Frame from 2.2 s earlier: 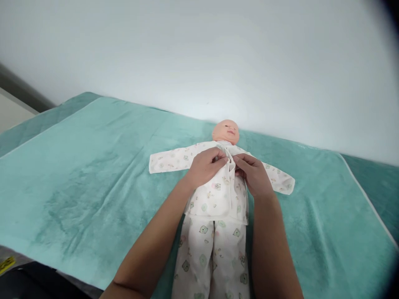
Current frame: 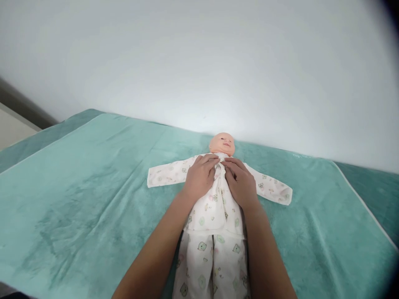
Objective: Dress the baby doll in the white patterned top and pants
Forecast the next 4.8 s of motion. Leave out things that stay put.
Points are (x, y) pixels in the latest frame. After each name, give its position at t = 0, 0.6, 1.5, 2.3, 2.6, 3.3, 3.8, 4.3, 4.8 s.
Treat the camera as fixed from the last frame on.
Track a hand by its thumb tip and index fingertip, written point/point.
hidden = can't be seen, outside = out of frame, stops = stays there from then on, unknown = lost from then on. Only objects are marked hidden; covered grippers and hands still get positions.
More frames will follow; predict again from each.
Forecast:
left hand: (212, 167)/(223, 161) (215, 167)/(223, 162) (223, 200)/(220, 201) (221, 190)/(220, 190) (228, 196)/(228, 198) (228, 199)/(222, 201) (230, 196)/(222, 203) stops
right hand: (229, 169)/(221, 164) (229, 168)/(226, 160) (233, 193)/(234, 193) (236, 191)/(236, 198) (234, 194)/(233, 201) (235, 192)/(233, 200) (234, 194)/(234, 202) (233, 196)/(232, 203) (235, 199)/(233, 200)

